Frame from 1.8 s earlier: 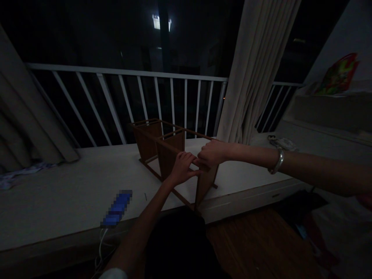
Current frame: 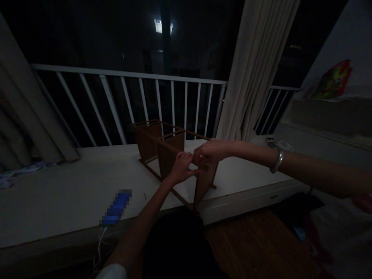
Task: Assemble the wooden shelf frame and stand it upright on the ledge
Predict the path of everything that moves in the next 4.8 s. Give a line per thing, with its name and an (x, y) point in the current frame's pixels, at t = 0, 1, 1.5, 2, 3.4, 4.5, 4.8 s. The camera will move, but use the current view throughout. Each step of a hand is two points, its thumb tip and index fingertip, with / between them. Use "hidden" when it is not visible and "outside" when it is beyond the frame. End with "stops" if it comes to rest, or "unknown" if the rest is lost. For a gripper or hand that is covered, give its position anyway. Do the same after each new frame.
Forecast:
small metal hex key: (145, 196) hidden hidden (145, 192) (199, 189) (209, 151) (209, 151)
left hand: (201, 172)/(196, 161) (157, 183)/(155, 178) (147, 193)/(144, 195) (145, 196)/(145, 195) (197, 194)/(201, 192) (207, 157)/(208, 158) (207, 156)/(207, 157)
right hand: (205, 163)/(200, 163) (203, 168)/(198, 164) (193, 162)/(195, 161) (194, 161)/(192, 160) (205, 191)/(205, 193) (207, 150)/(207, 152) (207, 149)/(207, 151)

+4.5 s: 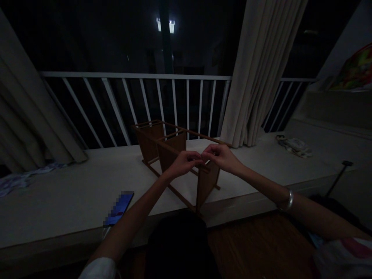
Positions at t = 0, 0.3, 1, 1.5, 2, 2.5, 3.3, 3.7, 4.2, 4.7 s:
right hand: (203, 155)/(203, 157) (203, 154)/(204, 156) (203, 156)/(204, 159) (202, 157)/(203, 159) (202, 162)/(201, 157) (201, 161)/(202, 161) (202, 162)/(202, 161) (201, 162)/(200, 161) (201, 160)/(201, 160) (199, 160)/(201, 160)

